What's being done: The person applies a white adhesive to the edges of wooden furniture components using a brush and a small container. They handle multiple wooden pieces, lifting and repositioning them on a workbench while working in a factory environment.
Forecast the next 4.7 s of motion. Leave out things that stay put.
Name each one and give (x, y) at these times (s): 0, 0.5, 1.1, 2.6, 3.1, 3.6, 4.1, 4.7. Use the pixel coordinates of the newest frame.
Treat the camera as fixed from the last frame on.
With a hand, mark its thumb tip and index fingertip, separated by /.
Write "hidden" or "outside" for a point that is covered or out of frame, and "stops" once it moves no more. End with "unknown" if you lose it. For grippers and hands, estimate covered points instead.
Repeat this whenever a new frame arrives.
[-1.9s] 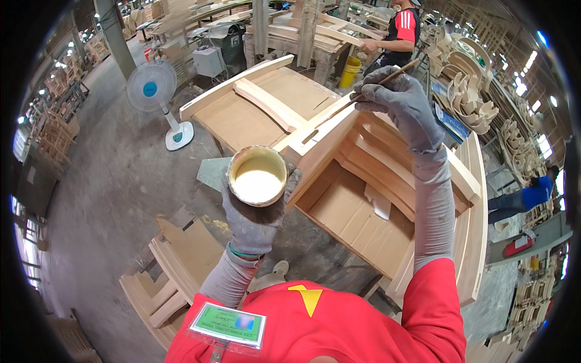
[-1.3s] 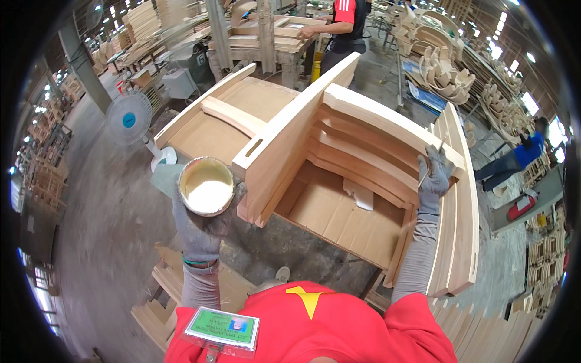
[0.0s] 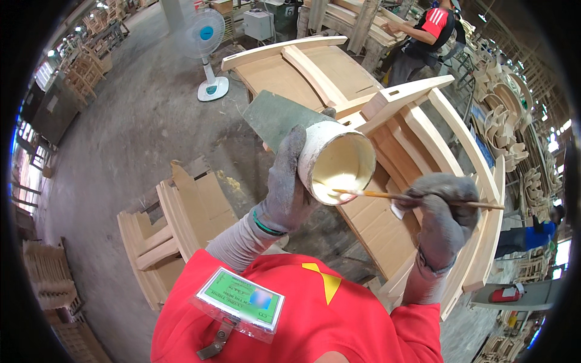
white glue cup with gray scraper blade: (334, 163) (332, 156) (305, 147) (293, 140) (292, 141) (295, 141) (295, 141) (397, 182)
thin wooden glue brush: (413, 199) (399, 205) (380, 164) (375, 98) (370, 101) (373, 98) (381, 101) (455, 223)
left hand: (308, 154)/(333, 128) (345, 185)/(316, 129) (264, 148)/(296, 125) (264, 133)/(285, 119) (261, 135)/(284, 122) (264, 135)/(286, 120) (263, 134)/(286, 119) (374, 140)/(404, 146)
right hand: (424, 201)/(434, 190) (419, 208)/(422, 201) (414, 159)/(410, 159) (366, 92)/(367, 96) (354, 110)/(357, 108) (364, 97)/(367, 101) (385, 95)/(382, 91) (450, 226)/(464, 217)

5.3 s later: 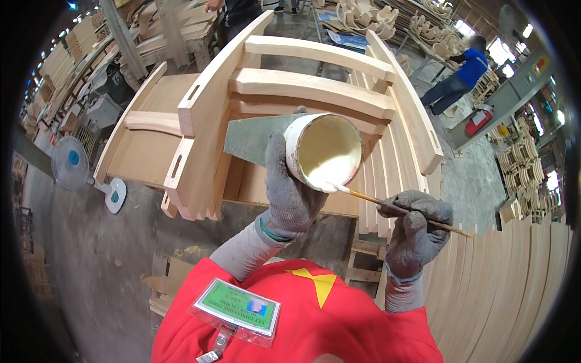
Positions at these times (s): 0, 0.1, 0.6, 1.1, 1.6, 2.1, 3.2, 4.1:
white glue cup with gray scraper blade: (321, 152) (329, 149) (365, 161) (362, 171) (355, 170) (346, 167) (339, 167) (393, 206)
thin wooden glue brush: (399, 210) (402, 209) (433, 206) (476, 199) (473, 195) (470, 187) (462, 177) (454, 235)
left hand: (278, 149)/(304, 114) (277, 138)/(309, 115) (316, 153)/(338, 133) (319, 154)/(342, 149) (312, 152)/(333, 145) (303, 150)/(326, 144) (294, 151)/(317, 143) (366, 197)/(378, 180)
right hand: (408, 216)/(419, 206) (396, 218)/(410, 207) (446, 214)/(444, 208) (470, 192)/(467, 197) (465, 187)/(463, 194) (461, 178)/(460, 185) (448, 179)/(450, 180) (430, 235)/(440, 232)

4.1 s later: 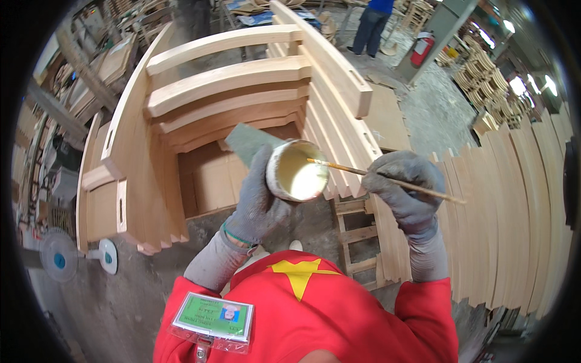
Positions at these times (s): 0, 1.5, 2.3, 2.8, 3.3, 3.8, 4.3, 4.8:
white glue cup with gray scraper blade: (297, 171) (196, 177) (197, 184) hidden hidden hidden hidden hidden
thin wooden glue brush: (386, 180) (236, 169) (232, 181) hidden hidden hidden hidden hidden
left hand: (278, 169)/(294, 145) (196, 182)/(198, 177) (268, 315)/(266, 312) (250, 338)/(251, 336) (199, 349)/(200, 346) (177, 346)/(179, 346) (181, 348)/(188, 342) (204, 349)/(202, 343)
right hand: (371, 184)/(383, 177) (251, 160)/(249, 160) (214, 236)/(222, 240) (147, 300)/(154, 302) (112, 289)/(117, 287) (95, 321)/(97, 318) (123, 359)/(123, 357) outside

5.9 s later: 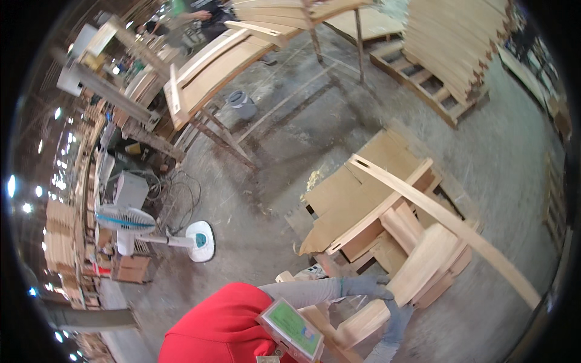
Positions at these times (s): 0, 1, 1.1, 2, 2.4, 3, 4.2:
H-shaped wooden chair frame: (407, 281) (182, 41) (182, 40) (206, 50) stops
H-shaped wooden chair frame: (398, 229) (398, 229) (398, 229) (398, 229) (398, 229) (411, 245) (258, 32)
left hand: (390, 294)/(392, 283) (165, 46)/(178, 39) (171, 45)/(183, 40) (211, 46)/(227, 47) (322, 152)/(328, 155) (351, 240)/(355, 232) (157, 116)/(165, 99)
right hand: (390, 296)/(402, 288) (274, 79)/(296, 69) (270, 65)/(290, 57) (281, 57)/(292, 51) (307, 263)/(312, 268) (294, 321)/(295, 321) (333, 162)/(342, 160)

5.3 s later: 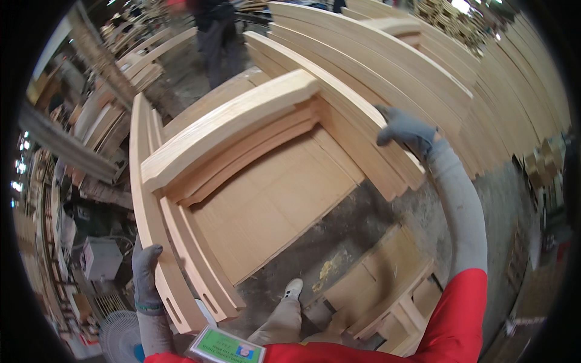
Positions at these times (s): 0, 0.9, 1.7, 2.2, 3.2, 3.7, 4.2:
H-shaped wooden chair frame: (229, 120) hidden hidden (223, 108) stops
H-shaped wooden chair frame: (410, 318) (411, 310) (397, 341) (376, 362) (483, 106) (223, 78) (259, 92)
left hand: (158, 249)/(161, 227) (330, 311)/(340, 292) (400, 349)/(413, 340) outside/(377, 360) unknown
right hand: (383, 142)/(369, 114) (357, 322)/(366, 323) outside outside (428, 346)/(443, 330) (432, 190)/(451, 176) (412, 161)/(428, 151)

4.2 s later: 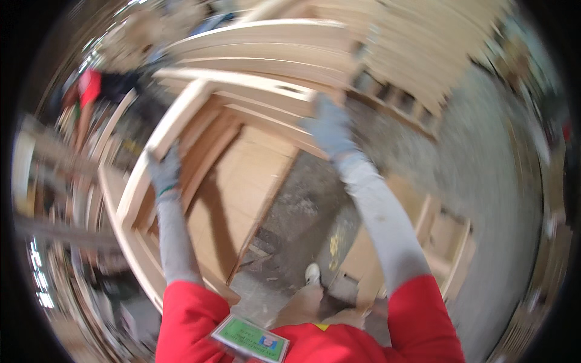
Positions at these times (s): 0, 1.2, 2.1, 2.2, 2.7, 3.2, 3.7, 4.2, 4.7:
H-shaped wooden chair frame: (162, 141) hidden (152, 150) stops
H-shaped wooden chair frame: (438, 265) (433, 255) (426, 293) (417, 299) (495, 263) hidden hidden (61, 192) (94, 162)
left hand: (165, 144)/(162, 139) (389, 273)/(384, 261) (384, 308)/(378, 279) (381, 318)/(377, 290) outside unknown
right hand: (300, 119)/(313, 101) outside (388, 349)/(383, 349) (378, 359)/(373, 359) (463, 321)/(462, 306) (514, 279)/(454, 204) (202, 121)/(186, 105) (253, 68)/(231, 49) (301, 55)/(289, 46)

